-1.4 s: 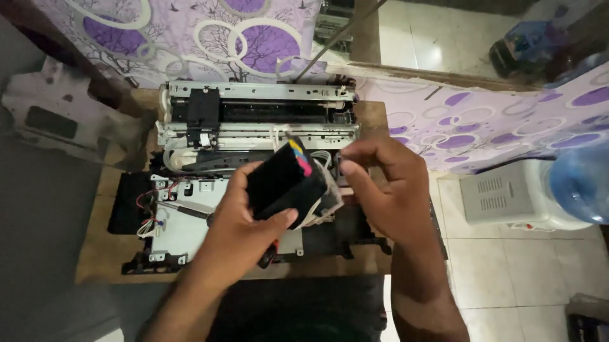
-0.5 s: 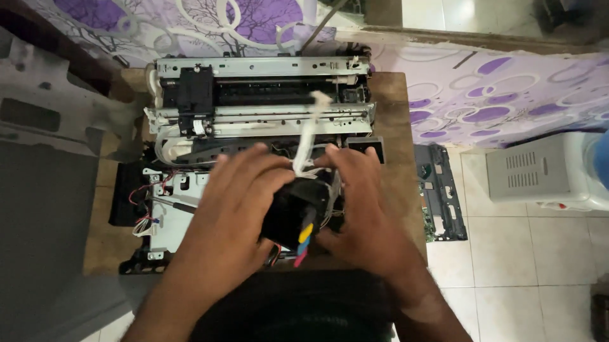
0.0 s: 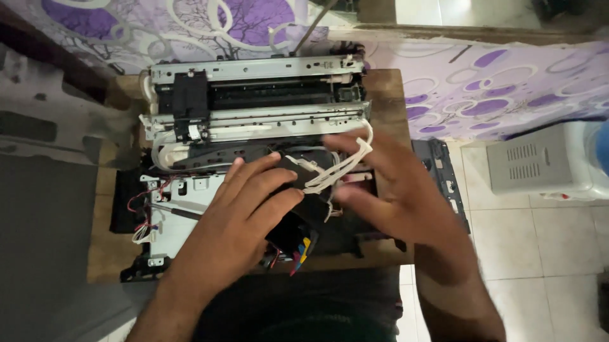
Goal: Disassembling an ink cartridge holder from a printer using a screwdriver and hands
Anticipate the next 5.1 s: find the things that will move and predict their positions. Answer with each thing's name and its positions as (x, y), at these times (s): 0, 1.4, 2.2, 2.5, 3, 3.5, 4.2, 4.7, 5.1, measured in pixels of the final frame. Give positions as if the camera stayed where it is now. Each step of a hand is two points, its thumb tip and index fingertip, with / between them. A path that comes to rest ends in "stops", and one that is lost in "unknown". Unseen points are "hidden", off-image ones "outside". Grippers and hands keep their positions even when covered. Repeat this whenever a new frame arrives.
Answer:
black ink cartridge holder with colored tabs: (299, 214) (285, 200) (286, 183) (284, 183) (285, 182) (285, 181) (291, 182) (287, 181) (281, 176)
left hand: (269, 214)/(300, 196) (257, 223)/(278, 166) (294, 216)/(262, 149) (292, 219)/(266, 152) (297, 223)/(267, 151) (302, 223)/(266, 152) (311, 218)/(275, 150) (299, 214)/(271, 163) (290, 208)/(266, 157)
right hand: (335, 190)/(326, 140) (329, 169)/(331, 162) (322, 201)/(332, 207) (316, 203)/(327, 210) (324, 188)/(332, 200) (325, 196)/(329, 204) (329, 182)/(335, 192) (326, 189)/(328, 194) (322, 190)/(326, 194)

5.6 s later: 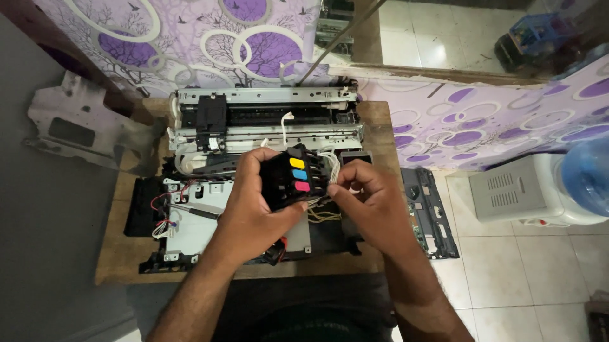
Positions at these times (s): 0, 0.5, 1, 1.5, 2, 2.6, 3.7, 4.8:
black ink cartridge holder with colored tabs: (297, 177) (293, 173) (296, 173) (290, 175) (290, 166) (301, 182) (269, 158) (270, 167)
left hand: (304, 203)/(280, 157) (317, 202)/(273, 155) (310, 201)/(281, 158) (303, 204)/(276, 159) (296, 195)/(276, 144) (314, 212)/(283, 169) (262, 190)/(257, 156) (256, 200)/(258, 163)
right hand: (331, 186)/(337, 194) (324, 186)/(334, 193) (330, 176)/(337, 186) (324, 186)/(330, 191) (329, 180)/(344, 138) (333, 198)/(352, 152) (344, 137)/(327, 135) (338, 177)/(300, 140)

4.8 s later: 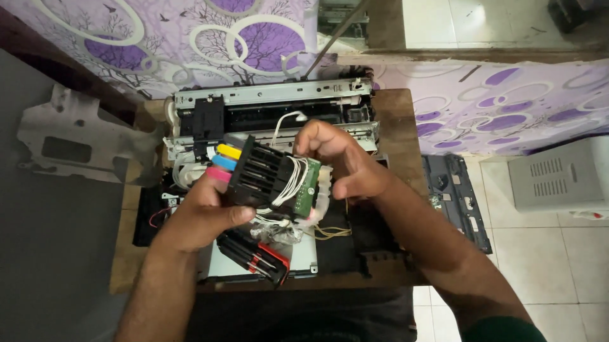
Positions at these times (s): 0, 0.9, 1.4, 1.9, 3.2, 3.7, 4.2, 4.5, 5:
black ink cartridge holder with colored tabs: (269, 178) (248, 162) (225, 168) (226, 161) (198, 167) (205, 177) (217, 190) (217, 190) (228, 200)
black and red multi-bit screwdriver: (249, 255) (249, 255) (249, 255) (249, 255) (270, 288) (411, 290) (427, 207) (407, 249) (397, 248)
left hand: (255, 215)/(256, 174) (238, 199)/(244, 162) (224, 196)/(225, 161) (252, 194)/(236, 152) (213, 204)/(192, 152) (216, 207)/(207, 157) (225, 217)/(208, 174) (226, 217)/(214, 176) (239, 228)/(221, 182)
right hand: (337, 202)/(296, 152) (354, 181)/(312, 137) (291, 217)/(281, 172) (293, 187)/(283, 160) (285, 300)/(282, 252) (467, 278)/(421, 232) (483, 188)/(434, 160) (508, 286)/(428, 193) (474, 271)/(407, 207)

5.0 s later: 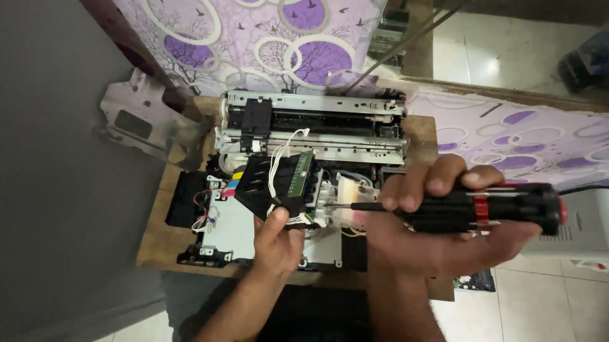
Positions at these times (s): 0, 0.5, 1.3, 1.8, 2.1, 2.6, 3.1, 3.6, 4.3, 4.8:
black and red multi-bit screwdriver: (462, 209) (452, 204) (436, 197) (422, 187) (414, 191) (408, 200) (404, 179) (399, 181) (390, 177) (382, 172)
left hand: (283, 212)/(269, 170) (285, 216)/(275, 174) (274, 206)/(274, 174) (270, 203)/(277, 174) (268, 201)/(281, 179) (267, 200)/(283, 177) (265, 197)/(281, 175) (263, 195)/(279, 171) (260, 196)/(284, 174) (260, 197)/(288, 174)
right hand: (521, 235)/(465, 185) (508, 226)/(466, 177) (480, 211)/(538, 149) (461, 193)/(502, 134) (452, 189)/(488, 174) (537, 237)/(459, 159) (506, 160)/(475, 130) (506, 189)/(462, 103) (496, 181)/(447, 97) (492, 183)/(455, 127)

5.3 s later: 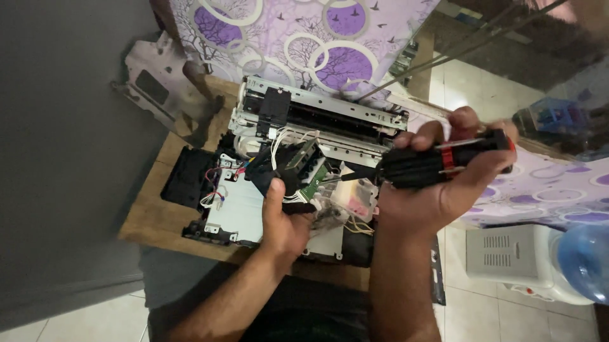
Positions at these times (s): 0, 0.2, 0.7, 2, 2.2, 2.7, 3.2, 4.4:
left hand: (277, 183)/(293, 165) (279, 180)/(297, 164) (278, 183)/(289, 163) (281, 184)/(284, 163) (282, 182)/(284, 166) (286, 185)/(280, 162) (287, 186)/(281, 167) (288, 188)/(264, 192)
right hand: (504, 159)/(486, 131) (516, 176)/(491, 108) (524, 170)/(476, 129) (542, 172)/(491, 130) (520, 141)/(496, 90) (544, 176)/(501, 92) (541, 182)/(498, 144) (501, 157)/(495, 124)

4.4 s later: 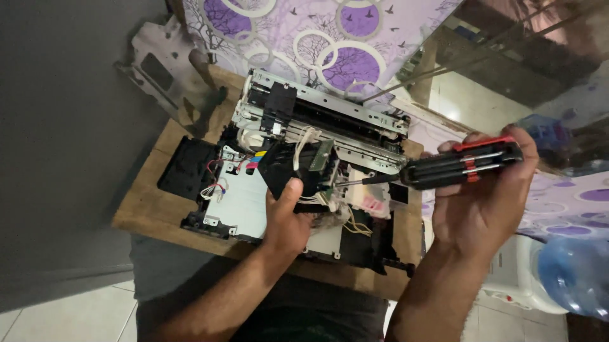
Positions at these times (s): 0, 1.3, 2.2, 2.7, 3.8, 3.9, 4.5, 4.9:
black ink cartridge holder with colored tabs: (296, 169) (302, 173) (287, 145) (291, 147) (315, 168) stops
black and red multi-bit screwdriver: (447, 168) (501, 209) (408, 248) (364, 242) (376, 245) stops
left hand: (296, 187)/(268, 189) (310, 194)/(304, 174) (290, 155)/(282, 138) (295, 163)/(281, 141) (323, 195)/(310, 158) (324, 196)/(309, 158) (325, 194)/(311, 162) (326, 196)/(308, 164)
right hand: (520, 170)/(511, 137) (584, 201)/(577, 191) (465, 253)/(449, 237) (379, 247)/(389, 229) (369, 191)/(363, 192) (364, 189)/(360, 191) (359, 195)/(363, 199) (358, 196)/(355, 193)

